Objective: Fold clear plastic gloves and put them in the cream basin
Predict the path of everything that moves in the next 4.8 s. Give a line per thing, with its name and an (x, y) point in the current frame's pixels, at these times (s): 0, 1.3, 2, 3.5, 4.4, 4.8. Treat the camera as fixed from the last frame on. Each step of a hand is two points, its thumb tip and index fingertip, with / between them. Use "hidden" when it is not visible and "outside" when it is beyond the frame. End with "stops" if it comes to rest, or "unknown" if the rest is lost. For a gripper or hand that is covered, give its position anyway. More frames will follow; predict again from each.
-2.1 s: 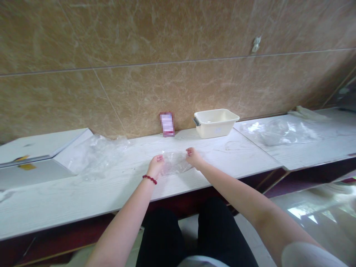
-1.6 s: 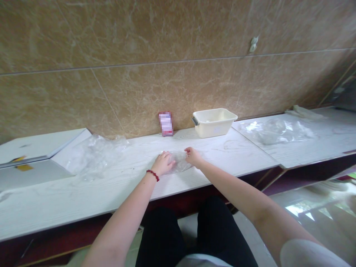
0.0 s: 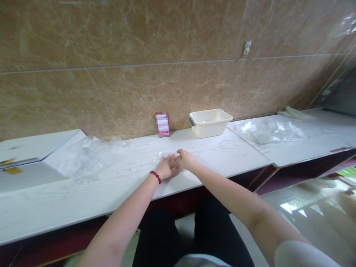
left hand: (180, 167)/(180, 158) (172, 168)/(169, 156) (175, 170)/(175, 153) (170, 168)/(171, 154) stops
right hand: (181, 157)/(178, 153) (174, 165)/(176, 154) (173, 164)/(176, 154) (175, 139)/(174, 128) (172, 127)/(166, 118) (176, 127)/(170, 119)

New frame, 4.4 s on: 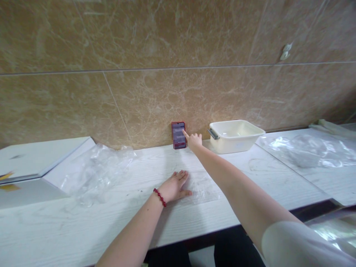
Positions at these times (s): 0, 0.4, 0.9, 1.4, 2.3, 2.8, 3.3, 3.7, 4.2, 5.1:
clear plastic glove: (197, 187) (197, 186) (197, 186) (200, 188) (201, 188) (203, 186) (201, 187) (202, 187) (201, 186) (206, 185)
left hand: (192, 194)/(190, 175) (192, 195)/(190, 175) (193, 195)/(192, 175) (195, 197)/(198, 182) (196, 199)/(198, 184) (214, 211)/(204, 189) (212, 211)/(203, 191) (212, 210)/(204, 191) (211, 207)/(204, 188) (206, 190)/(210, 192)
right hand: (190, 139)/(185, 129) (196, 140)/(190, 130) (212, 167)/(206, 164) (222, 202)/(215, 196) (224, 202)/(218, 201) (224, 198)/(219, 197) unknown

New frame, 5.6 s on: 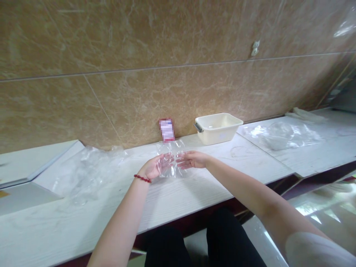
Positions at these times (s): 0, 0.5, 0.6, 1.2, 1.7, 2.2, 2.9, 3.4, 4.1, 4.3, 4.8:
left hand: (165, 156)/(171, 155) (164, 160)/(167, 155) (164, 160)/(167, 155) (162, 159)/(162, 155) (158, 156)/(161, 154) (166, 160)/(167, 156) (165, 158)/(164, 152) (167, 159)/(166, 154) (166, 161)/(166, 154) (166, 161)/(166, 155) (168, 165)/(167, 157)
right hand: (183, 154)/(178, 157) (179, 155)/(176, 154) (179, 154)/(176, 153) (180, 153)/(180, 153) (181, 152)/(182, 152) (181, 149)/(182, 149) (177, 154)/(176, 154) (178, 155)/(178, 155) (178, 153)/(180, 155) stops

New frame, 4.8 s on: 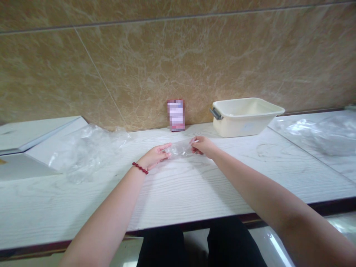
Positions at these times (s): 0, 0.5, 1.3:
left hand: (172, 155)/(172, 144) (174, 158)/(172, 148) (181, 161)/(181, 149)
right hand: (191, 145)/(191, 144) (193, 147)/(193, 145) (178, 161)/(177, 150)

